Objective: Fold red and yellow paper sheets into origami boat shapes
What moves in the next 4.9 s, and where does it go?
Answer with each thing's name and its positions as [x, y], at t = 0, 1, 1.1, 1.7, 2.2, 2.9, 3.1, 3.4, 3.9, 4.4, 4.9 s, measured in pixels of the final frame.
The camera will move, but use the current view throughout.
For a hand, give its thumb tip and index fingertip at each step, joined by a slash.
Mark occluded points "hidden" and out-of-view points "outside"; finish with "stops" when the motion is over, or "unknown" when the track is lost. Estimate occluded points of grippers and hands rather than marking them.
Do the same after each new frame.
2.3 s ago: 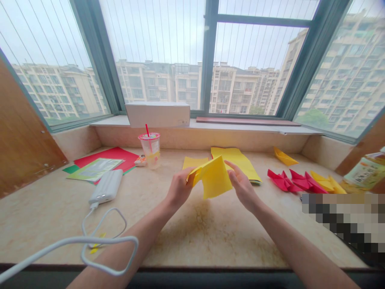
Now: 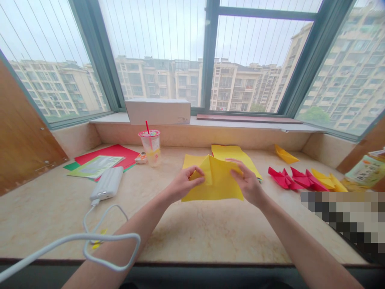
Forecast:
left hand: [207, 180]/[202, 178] [208, 182]/[210, 174] [207, 181]/[209, 173] [207, 181]/[208, 171] [211, 193]/[215, 179] [209, 186]/[214, 179] [206, 183]/[212, 174] [204, 181]/[212, 171] [209, 187]/[213, 170] [208, 183]/[209, 164] [207, 179]/[208, 162]
right hand: [231, 171]/[225, 161] [221, 184]/[215, 176] [220, 190]/[214, 176] [220, 195]/[214, 176] [222, 184]/[220, 178] [226, 176]/[228, 165] [231, 170]/[234, 156] [232, 168]/[235, 157] [229, 169]/[224, 164] [227, 175]/[219, 165] [223, 184]/[216, 174]

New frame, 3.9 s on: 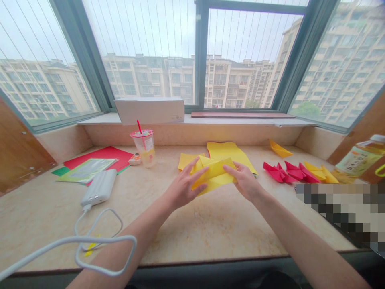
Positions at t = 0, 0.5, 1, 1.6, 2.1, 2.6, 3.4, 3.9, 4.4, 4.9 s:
folded yellow paper sheet: [214, 174] [212, 176] [211, 177] [215, 174] [204, 165] [201, 171] [203, 170] [215, 182] [210, 192] [211, 197]
left hand: [205, 185]/[208, 169] [204, 182]/[203, 162] [202, 177]/[203, 160] [210, 188]/[207, 163] [203, 174]/[202, 159] [193, 168]/[211, 177] [201, 170]/[214, 175] [212, 184]/[216, 178] [210, 180]/[216, 176] [210, 181]/[217, 181]
right hand: [224, 167]/[219, 162] [222, 173]/[214, 162] [218, 182]/[211, 172] [211, 187]/[207, 192] [208, 203]/[196, 187] [204, 203]/[194, 183] [210, 199]/[199, 200] [226, 166]/[228, 160] [222, 169]/[219, 164] [221, 168]/[220, 168]

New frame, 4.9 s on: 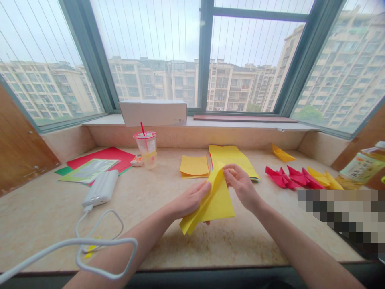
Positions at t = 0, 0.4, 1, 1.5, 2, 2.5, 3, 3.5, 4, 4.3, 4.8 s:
folded yellow paper sheet: [213, 201] [213, 203] [211, 203] [209, 202] [208, 196] [210, 202] [224, 181] [230, 176] [227, 177] [225, 176] [226, 179]
left hand: [212, 184]/[219, 185] [213, 185]/[219, 189] [213, 188]/[221, 191] [215, 192]/[221, 192] [211, 184]/[216, 183] [214, 189]/[217, 193] [206, 174]/[210, 174] [211, 187]/[214, 175] [211, 185]/[211, 178] [207, 183]/[207, 174] [207, 187]/[213, 178]
right hand: [224, 171]/[222, 171] [223, 174]/[214, 179] [221, 179]/[214, 184] [218, 180]/[218, 187] [225, 170]/[222, 159] [218, 178]/[212, 176] [236, 163]/[230, 163] [240, 162]/[234, 161] [241, 159]/[235, 158] [240, 160]/[234, 159] [235, 165]/[231, 165]

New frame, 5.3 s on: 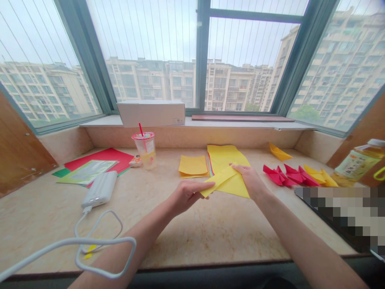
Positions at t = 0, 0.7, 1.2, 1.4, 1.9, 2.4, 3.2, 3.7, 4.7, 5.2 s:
folded yellow paper sheet: [226, 181] [206, 162] [209, 163] [209, 163] [209, 162] [207, 160] [210, 159] [206, 159] [206, 174] [214, 185]
left hand: [206, 190]/[215, 184] [184, 164]/[189, 162] [191, 173]/[190, 156] [191, 173]/[193, 158] [192, 174]/[194, 159] [191, 172]/[192, 158] [195, 175]/[199, 166] [205, 176]/[213, 175] [210, 182]/[213, 188] [215, 195]/[215, 196]
right hand: [232, 167]/[227, 163] [225, 170]/[219, 173] [226, 170]/[226, 179] [227, 169]/[224, 176] [227, 169]/[225, 175] [229, 165]/[226, 161] [232, 168]/[230, 160] [210, 187]/[204, 173] [219, 175]/[213, 175] [223, 173]/[219, 180]

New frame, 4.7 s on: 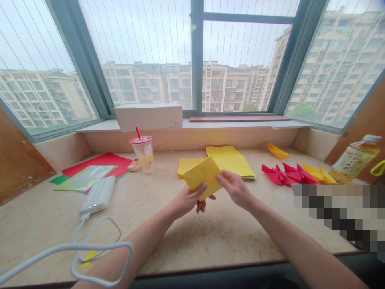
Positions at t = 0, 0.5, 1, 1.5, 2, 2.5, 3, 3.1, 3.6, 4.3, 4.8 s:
folded yellow paper sheet: [205, 177] [212, 187] [209, 183] [200, 176] [204, 172] [212, 178] [212, 184] [212, 187] [201, 175] [209, 175] [207, 177]
left hand: [209, 184]/[212, 189] [214, 197]/[214, 198] [208, 184]/[214, 197] [196, 176]/[207, 179] [195, 174]/[187, 158] [202, 178]/[200, 181] [204, 180]/[203, 169] [206, 182]/[207, 177] [192, 169]/[196, 169] [211, 189]/[208, 170] [209, 184]/[213, 183]
right hand: [218, 177]/[211, 177] [221, 175]/[218, 182] [220, 175]/[216, 164] [212, 192]/[206, 179] [216, 186]/[211, 176] [224, 171]/[220, 175] [220, 175]/[219, 167] [218, 177]/[217, 168] [209, 187]/[208, 186] [213, 184]/[211, 187] [214, 181]/[215, 181]

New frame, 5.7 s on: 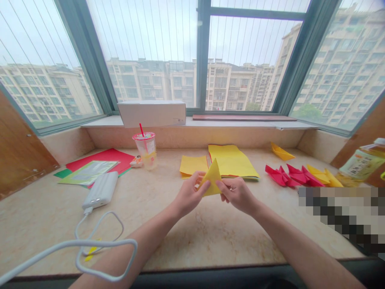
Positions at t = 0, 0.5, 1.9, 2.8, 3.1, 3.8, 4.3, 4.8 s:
folded yellow paper sheet: [212, 179] [211, 178] [214, 181] [211, 176] [212, 182] [209, 189] [211, 190] [210, 182]
left hand: [212, 182]/[211, 180] [212, 183]/[205, 180] [211, 184]/[205, 178] [210, 183]/[203, 163] [210, 181]/[211, 174] [209, 178]/[206, 182] [209, 180]/[206, 169] [211, 188]/[213, 180]
right hand: [217, 182]/[224, 199] [215, 186]/[221, 197] [220, 178]/[216, 181] [215, 183]/[222, 180] [214, 185]/[219, 177] [212, 185]/[210, 182] [214, 181]/[214, 185] [219, 174]/[210, 180]

